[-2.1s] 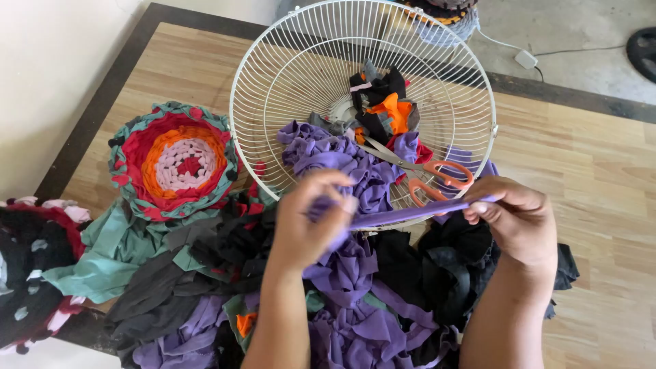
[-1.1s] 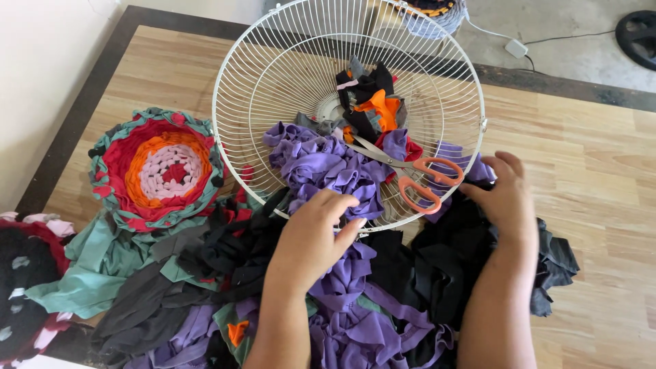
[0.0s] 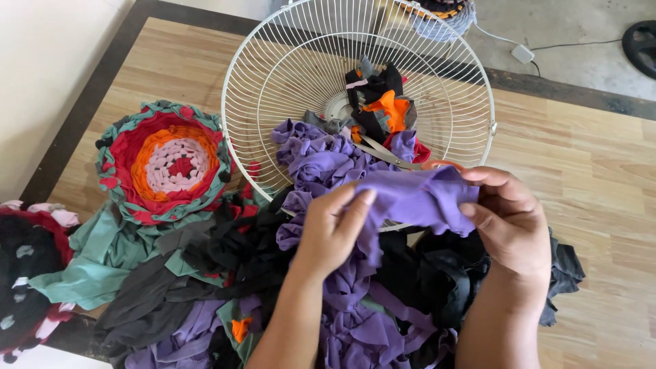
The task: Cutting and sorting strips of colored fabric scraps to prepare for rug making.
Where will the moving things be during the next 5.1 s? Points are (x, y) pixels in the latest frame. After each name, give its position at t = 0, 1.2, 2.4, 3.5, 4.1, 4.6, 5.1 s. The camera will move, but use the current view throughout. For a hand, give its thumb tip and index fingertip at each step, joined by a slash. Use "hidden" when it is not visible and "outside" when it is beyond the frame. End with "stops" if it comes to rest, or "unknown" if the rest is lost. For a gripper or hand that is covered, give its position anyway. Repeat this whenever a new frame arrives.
wide purple fabric piece with seam: (410, 199) (380, 203) (398, 202) (347, 202) (429, 226) (429, 205) (407, 212)
left hand: (374, 199)/(383, 190) (317, 180)/(343, 174) (414, 236)/(395, 170) (299, 187)/(340, 159) (411, 243)/(411, 228) (429, 220)/(419, 205) (381, 198)/(389, 193)
right hand: (461, 211)/(465, 177) (438, 217)/(433, 194) (410, 216)/(398, 207) (377, 250)/(364, 213) (459, 187)/(463, 172) (455, 212)/(433, 195) (435, 197)/(426, 184)

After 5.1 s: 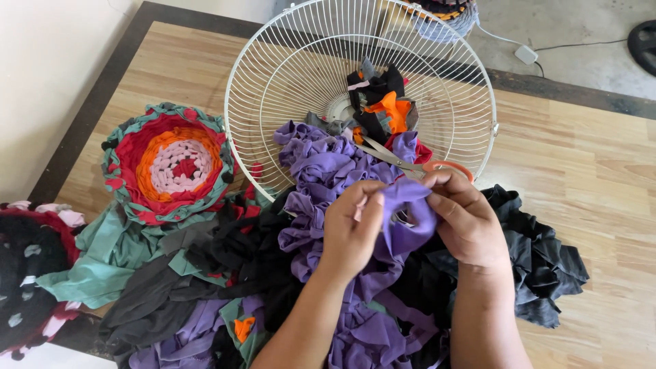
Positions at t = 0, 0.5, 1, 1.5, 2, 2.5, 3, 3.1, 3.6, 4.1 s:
orange-handled scissors: (412, 167) (412, 167) (412, 167) (412, 167) (414, 168) (414, 171) (434, 175) (433, 182) (425, 206) (389, 203)
wide purple fabric piece with seam: (406, 213) (422, 233) (414, 225) (407, 219) (389, 224) (380, 224) (374, 215) (372, 210) (363, 216) (354, 210)
left hand: (381, 199)/(389, 195) (409, 238)/(416, 234) (414, 218)/(424, 219) (406, 234)/(394, 187) (391, 202)/(391, 205) (386, 205)/(386, 197) (377, 194)/(387, 188) (368, 190)/(378, 181) (356, 188)/(361, 182) (338, 178)/(339, 170)
right hand: (435, 198)/(425, 185) (444, 196)/(440, 182) (426, 202)/(426, 190) (440, 200)/(437, 192) (443, 176)/(445, 159) (433, 202)/(436, 173) (446, 204)/(448, 175) (442, 221)/(447, 177) (451, 263)/(435, 199) (410, 258)/(398, 196)

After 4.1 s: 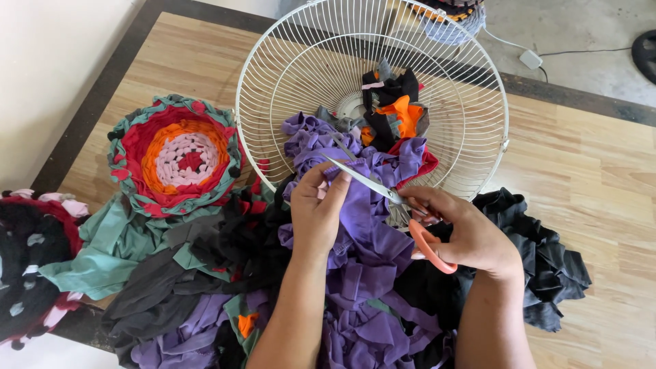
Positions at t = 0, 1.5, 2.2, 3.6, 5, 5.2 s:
orange-handled scissors: (398, 201) (396, 206) (401, 203) (404, 213) (390, 211) (390, 211)
wide purple fabric piece with seam: (361, 207) (359, 203) (361, 200) (350, 200) stops
left hand: (346, 174)/(348, 166) (339, 171)/(341, 159) (340, 170)/(345, 174) (335, 174)/(339, 169) stops
right hand: (415, 257)/(405, 195) (408, 251)/(395, 198) (417, 242)/(402, 200) (426, 259)/(396, 207) (401, 251)/(387, 206) (399, 252)/(388, 207)

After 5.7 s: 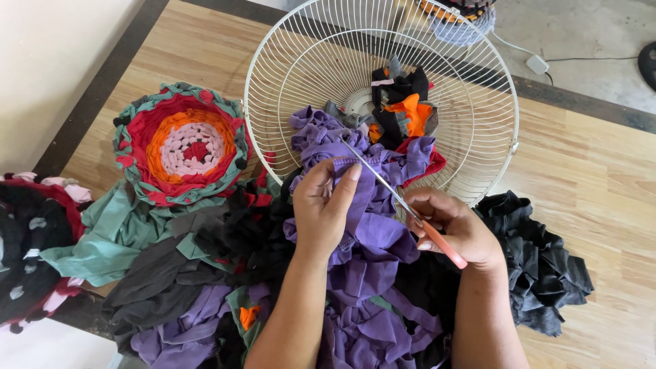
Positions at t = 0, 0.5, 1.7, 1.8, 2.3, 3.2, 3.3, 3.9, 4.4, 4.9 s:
orange-handled scissors: (408, 209) (412, 210) (430, 217) (430, 216) (433, 219) (426, 213) (428, 213) (501, 189) (484, 195) (484, 167)
wide purple fabric piece with seam: (363, 199) (364, 201) (369, 207) (369, 207) (369, 209) (373, 203) (373, 203) (417, 235) (409, 235) (417, 205)
left hand: (355, 171)/(357, 165) (356, 175)/(355, 174) (364, 180)/(366, 178) (366, 183)/(369, 177) (365, 184)/(367, 183) (364, 175)/(364, 174) (365, 176)/(364, 174) (419, 210)/(436, 214) (415, 205)/(426, 216) (418, 206)/(407, 197)
right hand: (417, 250)/(404, 203) (424, 251)/(411, 205) (442, 255)/(427, 209) (442, 253)/(428, 210) (448, 266)/(425, 212) (440, 254)/(424, 207) (440, 252)/(429, 206) (448, 232)/(461, 183) (432, 226)/(452, 192) (437, 205)/(458, 170)

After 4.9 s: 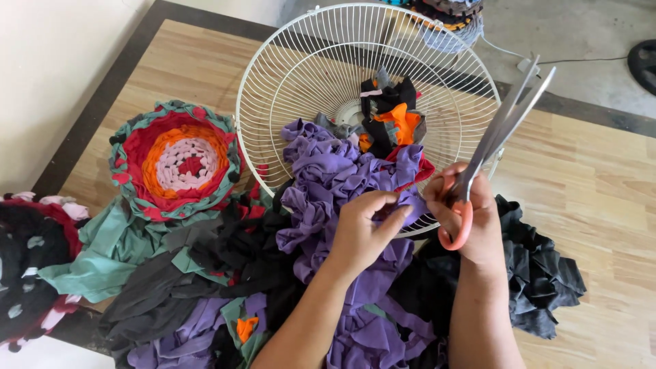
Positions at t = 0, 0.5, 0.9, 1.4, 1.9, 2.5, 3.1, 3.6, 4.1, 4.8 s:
orange-handled scissors: (472, 170) (466, 164) (429, 199) (418, 219) (415, 213) (415, 213) (421, 213) (421, 214) (432, 220) (430, 221)
wide purple fabric piece with seam: (408, 209) (412, 215) (371, 191) (356, 199) (364, 201) (364, 198) (364, 199) (364, 201) (363, 205) (365, 207)
left hand: (409, 210)/(397, 201) (415, 222)/(416, 200) (369, 188)/(358, 162) (343, 178)/(322, 148) (350, 188)/(349, 175) (356, 185)/(343, 156) (354, 187)/(342, 155) (356, 190)/(345, 159) (356, 196)/(352, 163) (362, 200)/(358, 162)
right hand: (428, 209)/(446, 174) (428, 205)/(444, 172) (426, 248)/(419, 198) (425, 264)/(411, 222) (422, 259)/(411, 215) (420, 255)/(413, 212) (427, 257)/(417, 216) (432, 262)/(418, 220) (439, 264)/(429, 225) (442, 265)/(425, 226)

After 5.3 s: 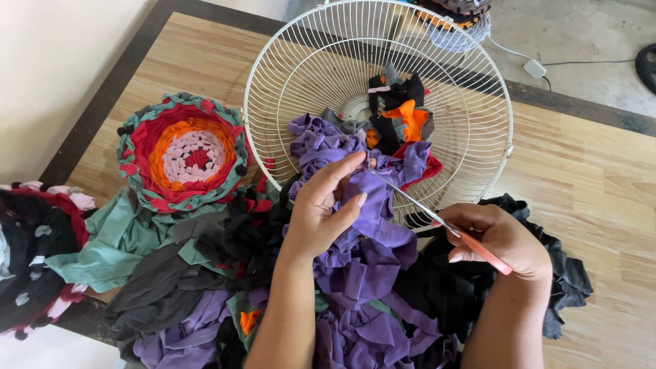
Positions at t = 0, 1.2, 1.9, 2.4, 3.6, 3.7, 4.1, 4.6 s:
orange-handled scissors: (439, 219) (424, 214) (422, 215) (425, 217) (425, 220) (425, 220) (429, 224) (452, 186)
wide purple fabric piece with seam: (371, 203) (375, 207) (377, 207) (378, 208) (376, 217) (376, 217) (376, 218) (375, 212)
left hand: (363, 199)/(361, 155) (370, 179)/(370, 179) (372, 185)/(374, 184) (376, 189)/(379, 180) (375, 201)/(381, 197) (375, 203)/(379, 200) (373, 204)/(375, 210) (375, 201)/(379, 199)
right hand: (452, 265)/(435, 226) (431, 260)/(424, 214) (431, 266)/(423, 215) (435, 264)/(427, 217) (436, 267)/(427, 218) (437, 266)/(427, 219) (442, 266)/(429, 224) (446, 221)/(457, 186)

